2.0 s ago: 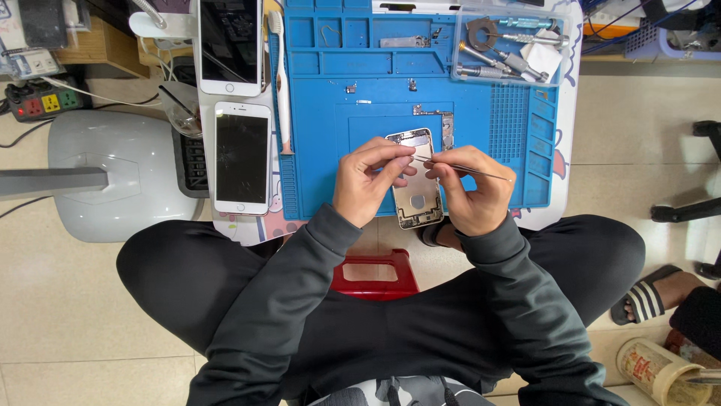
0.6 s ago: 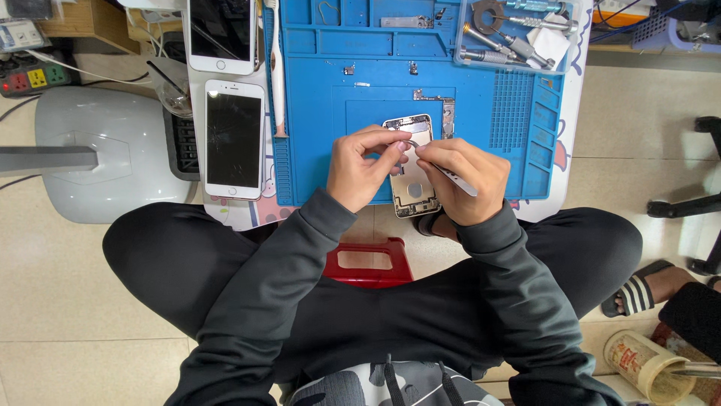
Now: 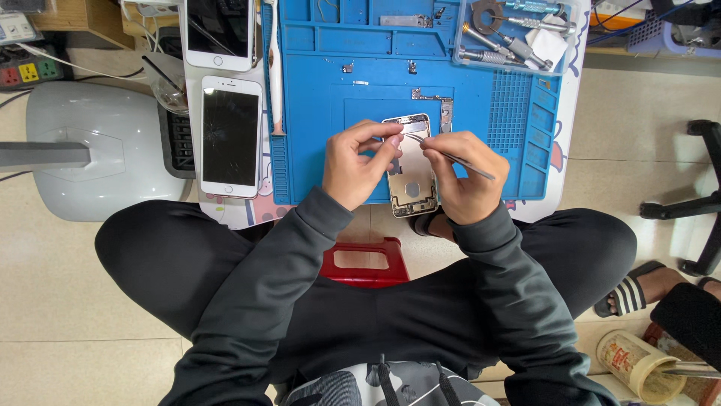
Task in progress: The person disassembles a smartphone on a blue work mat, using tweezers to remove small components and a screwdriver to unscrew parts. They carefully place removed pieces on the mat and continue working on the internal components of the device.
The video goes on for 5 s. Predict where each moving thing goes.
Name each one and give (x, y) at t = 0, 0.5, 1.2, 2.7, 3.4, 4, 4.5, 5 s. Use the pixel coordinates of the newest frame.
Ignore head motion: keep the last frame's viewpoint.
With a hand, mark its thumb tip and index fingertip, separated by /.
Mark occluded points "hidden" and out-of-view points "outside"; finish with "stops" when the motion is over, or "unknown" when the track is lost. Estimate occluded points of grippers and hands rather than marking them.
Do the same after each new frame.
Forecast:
metal tweezers: (453, 158) (451, 161) (434, 150) (405, 156) (414, 155) (414, 155) (414, 153) (433, 140)
left hand: (398, 140)/(404, 127) (401, 142)/(404, 134) (387, 152)/(376, 116) (384, 152)/(380, 122) stops
right hand: (427, 146)/(421, 145) (423, 150)/(417, 147) (417, 137)/(412, 133) (393, 142)/(390, 137) (401, 142)/(397, 139) (402, 144)/(398, 140) (402, 144)/(397, 141) (413, 132)/(407, 129)

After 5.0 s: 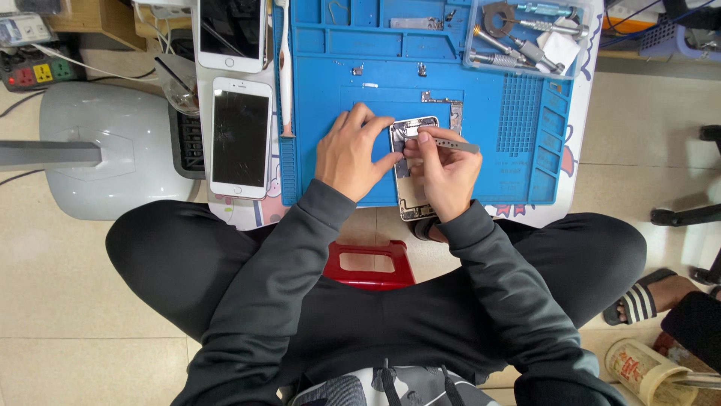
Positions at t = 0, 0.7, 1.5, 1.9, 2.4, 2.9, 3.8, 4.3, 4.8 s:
metal tweezers: (443, 142) (439, 139) (434, 144) (433, 148) (431, 149) (430, 148) (434, 149) (429, 149) (426, 148)
right hand: (423, 135)/(416, 131) (418, 131)/(414, 128) (416, 133)/(411, 131) (416, 136)/(412, 133) (414, 136)/(408, 133) (414, 136)/(409, 134) (416, 136)/(410, 134) (411, 136)/(407, 136) (408, 138)/(404, 135)

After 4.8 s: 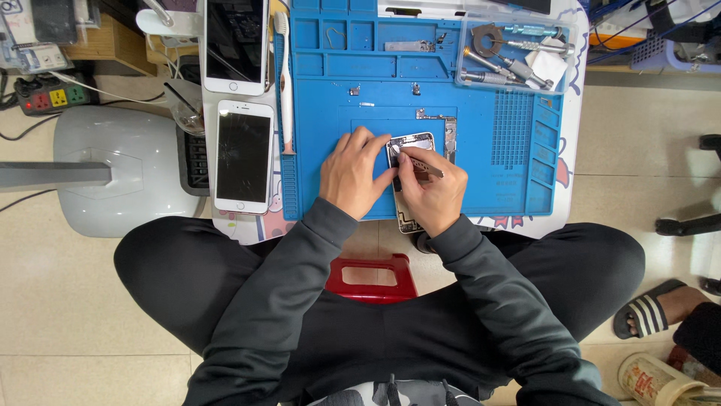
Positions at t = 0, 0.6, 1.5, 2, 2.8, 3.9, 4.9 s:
left hand: (391, 169)/(387, 140) (391, 170)/(387, 141) (383, 149)/(387, 143) (383, 143)/(386, 145) (384, 143)/(382, 133) (386, 165)/(385, 140) (389, 164)/(385, 139)

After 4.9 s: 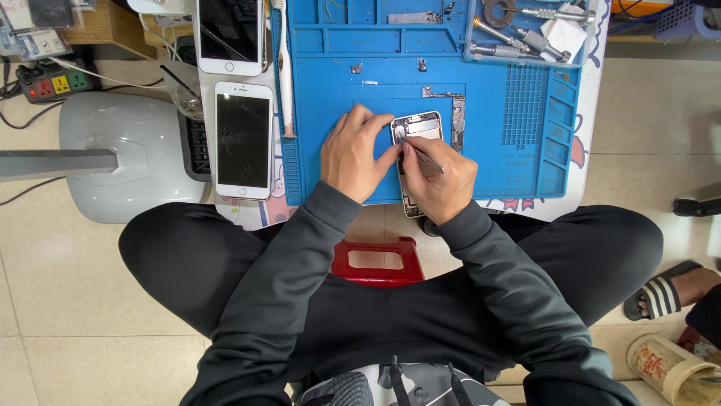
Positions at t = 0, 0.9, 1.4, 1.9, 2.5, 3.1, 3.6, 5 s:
open smartphone rear housing: (422, 164) (423, 165) (427, 167) (428, 170) (425, 170) (423, 162) (392, 160) (380, 163)
metal tweezers: (424, 157) (450, 144) (503, 133) (542, 144) (521, 158) (529, 135) stops
silver precision screwdriver: (537, 42) (537, 42) (537, 42) (537, 42) (537, 42) (537, 42) (537, 42) (530, 97)
left hand: (394, 146)/(389, 120) (393, 129)/(398, 129) (402, 129)/(400, 130) (404, 135)/(406, 137) (388, 124)/(392, 125) (378, 139)/(379, 139) (381, 138)/(380, 136) (385, 134)/(391, 134)
right hand: (409, 143)/(405, 139) (425, 134)/(419, 134) (463, 118)/(464, 109) (518, 122)/(515, 111) (515, 169)/(512, 137) (444, 216)/(443, 201) (372, 213)/(372, 216) (534, 80)/(526, 84)

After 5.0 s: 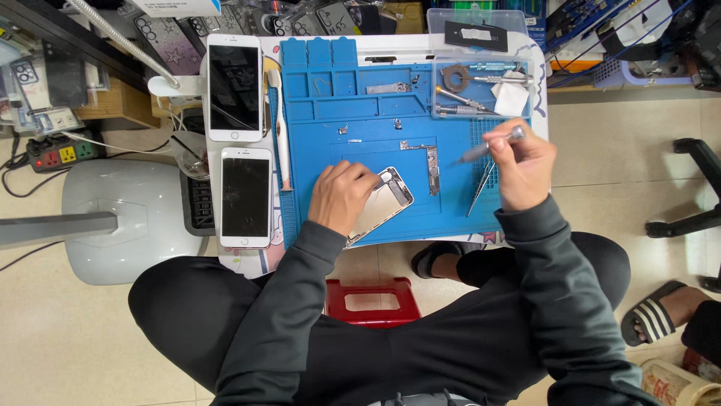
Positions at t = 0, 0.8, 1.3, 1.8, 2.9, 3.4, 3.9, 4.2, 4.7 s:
open smartphone rear housing: (370, 208) (373, 209) (368, 193) (365, 191) stops
silver precision screwdriver: (488, 145) (404, 195) (407, 193) (427, 186) (453, 182) (454, 181) (452, 181) (449, 178) (449, 168)
left hand: (372, 182)/(377, 182) (373, 176)/(378, 177) (383, 181)/(388, 180) (398, 186)/(402, 185) (406, 190)/(410, 189) (406, 191)/(409, 189) (405, 190)/(409, 189) (405, 190)/(408, 187) (405, 195)/(396, 169)
right hand: (489, 133)/(483, 136) (394, 229)/(405, 182) (398, 208)/(406, 189) (414, 186)/(419, 183) (439, 181)/(439, 181) (439, 179)/(440, 180) (437, 180)/(438, 180) (438, 176)/(436, 178) (436, 165)/(436, 166)

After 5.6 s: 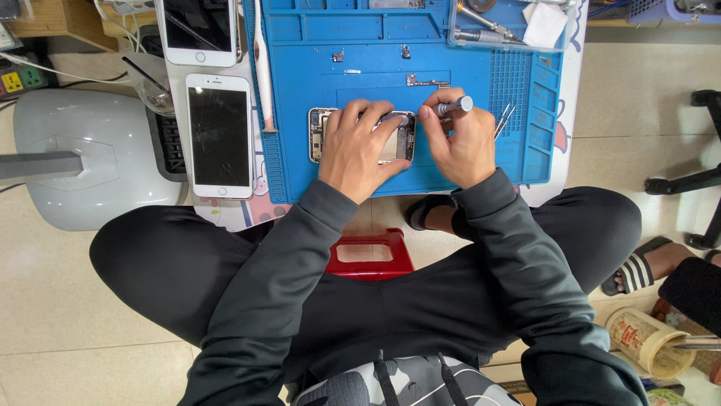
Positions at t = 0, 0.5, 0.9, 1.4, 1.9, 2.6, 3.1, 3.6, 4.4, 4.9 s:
left hand: (405, 163)/(399, 123) (406, 163)/(399, 123) (405, 163)/(398, 124) (408, 165)/(398, 121) (407, 165)/(398, 121) (408, 166)/(398, 121) (408, 165)/(399, 121) (408, 164)/(400, 119) (389, 165)/(390, 119) (387, 167)/(394, 127)
right hand: (425, 107)/(430, 107) (424, 108)/(428, 107) (417, 108)/(423, 106) (408, 109)/(425, 83) (424, 98)/(417, 85) (423, 97)/(410, 94) (419, 97)/(417, 81) (424, 95)/(413, 80) (421, 95)/(420, 86) (430, 101)/(421, 91)

